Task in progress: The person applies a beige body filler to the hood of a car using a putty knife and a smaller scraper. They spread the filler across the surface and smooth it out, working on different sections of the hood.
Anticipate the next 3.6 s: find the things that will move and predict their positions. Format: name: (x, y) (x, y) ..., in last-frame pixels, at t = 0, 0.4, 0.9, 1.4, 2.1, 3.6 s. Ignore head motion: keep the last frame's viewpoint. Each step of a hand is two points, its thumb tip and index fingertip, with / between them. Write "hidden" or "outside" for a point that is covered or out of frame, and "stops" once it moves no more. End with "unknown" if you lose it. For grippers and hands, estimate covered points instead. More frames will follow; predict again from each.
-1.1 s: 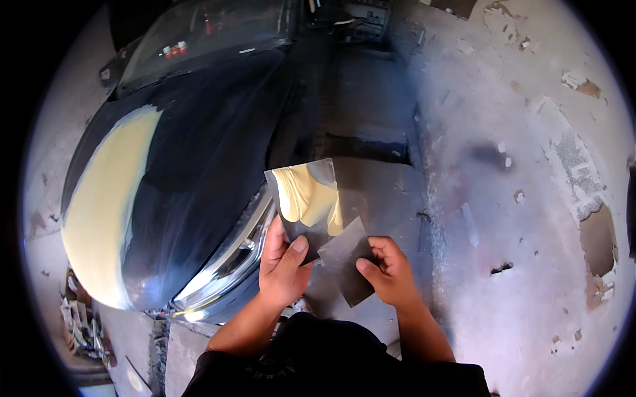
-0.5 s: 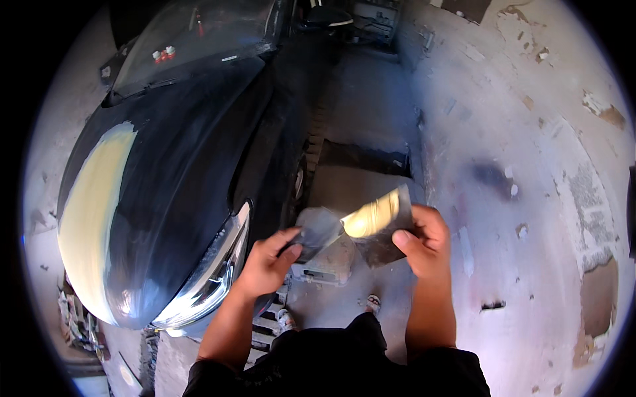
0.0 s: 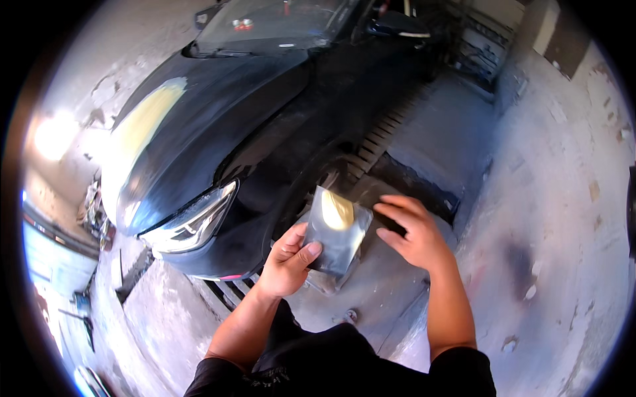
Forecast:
wide metal putty knife with beige filler: (336, 230) (339, 213) (231, 195) (147, 170) (158, 158) (136, 147)
small narrow metal scraper: (305, 223) (361, 216) (372, 184) (344, 115) (251, 41) (170, 79)
left hand: (315, 250)/(322, 227) (331, 248)/(329, 217) (225, 218)/(216, 197) (144, 180)/(144, 170) (155, 160)/(155, 158) (137, 146)/(135, 149)
right hand: (387, 233)/(382, 212) (365, 244)/(362, 224) (381, 184)/(369, 170) (351, 111)/(341, 104) (250, 32)/(248, 42) (166, 82)/(168, 82)

